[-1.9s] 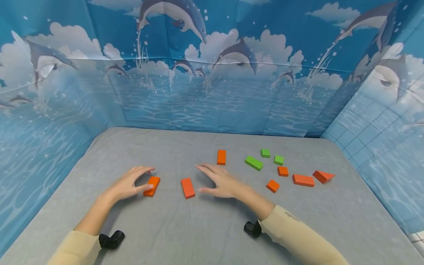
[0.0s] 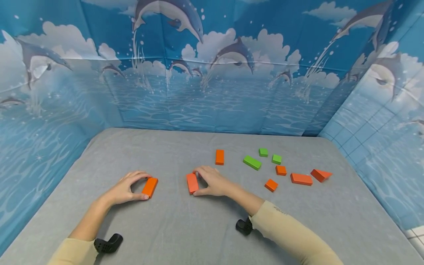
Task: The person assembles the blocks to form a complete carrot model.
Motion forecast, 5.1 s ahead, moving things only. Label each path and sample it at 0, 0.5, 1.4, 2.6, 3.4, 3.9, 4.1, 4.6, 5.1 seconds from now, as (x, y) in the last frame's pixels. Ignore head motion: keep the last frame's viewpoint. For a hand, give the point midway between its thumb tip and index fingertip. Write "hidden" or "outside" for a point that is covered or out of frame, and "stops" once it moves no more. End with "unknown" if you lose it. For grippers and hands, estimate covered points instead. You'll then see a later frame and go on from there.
orange rectangular block: (150, 188) (151, 187) (180, 176) (222, 184) stops
red-orange rectangular block: (192, 183) (229, 183) stops
orange rectangular block: (220, 157) (220, 157) (220, 157) (220, 157) (220, 157) (220, 156) (220, 157) (215, 160) (211, 178)
left hand: (157, 188) (157, 188) (187, 177) (230, 184) (226, 158) (226, 156) (226, 157) (221, 161) (218, 180)
right hand: (200, 183) (235, 184) stops

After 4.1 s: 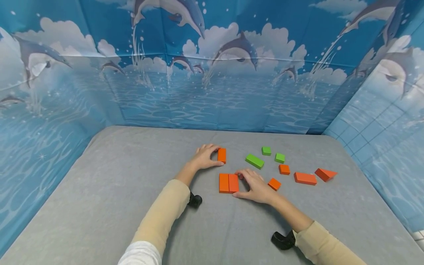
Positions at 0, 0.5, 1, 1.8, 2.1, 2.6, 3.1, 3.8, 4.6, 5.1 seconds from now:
orange rectangular block: (222, 155) (217, 159) (213, 177) (215, 181) stops
small orange square block: (275, 184) (275, 184) (275, 184) (275, 184) (275, 184) (275, 184) (275, 184) (273, 186) (235, 185) (219, 193)
left hand: (229, 155) (224, 159) (220, 179) (222, 183) (222, 182) (220, 177) stops
right hand: (241, 184) (240, 184) (240, 184) (240, 184) (240, 183) (240, 183) (269, 174) (281, 185) (245, 186) (228, 194)

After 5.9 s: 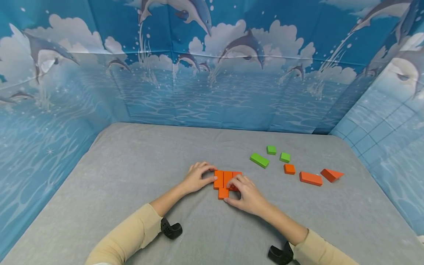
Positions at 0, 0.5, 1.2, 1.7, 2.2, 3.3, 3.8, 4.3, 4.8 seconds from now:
small orange square block: (290, 169) (290, 169) (290, 169) (289, 169) (283, 165) (233, 194) stops
right hand: (232, 195) (237, 186) (296, 165) (297, 169) (291, 167) (241, 196) (241, 196) (241, 196) (283, 171)

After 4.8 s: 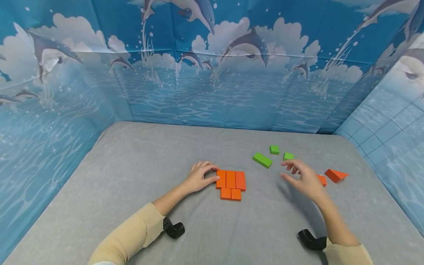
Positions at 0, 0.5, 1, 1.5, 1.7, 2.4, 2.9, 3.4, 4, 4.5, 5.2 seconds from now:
red-orange rectangular block: (321, 180) (321, 180) (321, 180) (316, 179) (315, 179) (262, 180) (234, 202) (231, 207) stops
right hand: (287, 172) (325, 174) (329, 179) (326, 181) (326, 181) (275, 182) (247, 203) (243, 209) (243, 209) (240, 207) (241, 205)

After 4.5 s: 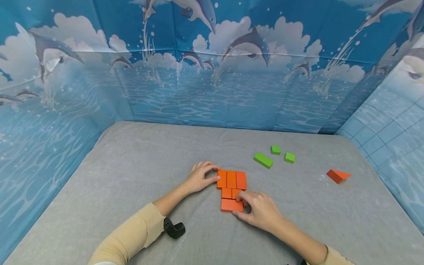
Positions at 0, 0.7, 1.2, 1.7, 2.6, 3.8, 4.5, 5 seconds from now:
orange triangular block: (339, 176) (339, 176) (339, 176) (339, 176) (329, 169) (235, 201) (232, 211) (232, 212)
right hand: (241, 207) (242, 206) (307, 163) (343, 172) (335, 169) (240, 203) (236, 214) (236, 215)

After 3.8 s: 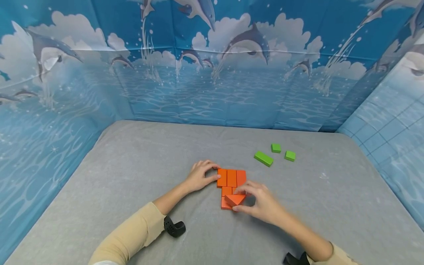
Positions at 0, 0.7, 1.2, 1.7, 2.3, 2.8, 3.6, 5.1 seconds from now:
orange triangular block: (235, 199) (232, 210) stops
long green block: (264, 158) (264, 158) (264, 158) (264, 158) (264, 158) (264, 159) (251, 153) (232, 165)
left hand: (227, 173) (227, 173) (227, 173) (227, 173) (228, 174) (228, 181) stops
right hand: (241, 201) (236, 213) (236, 214) (236, 214) (266, 160) (275, 160) (262, 155) (245, 164)

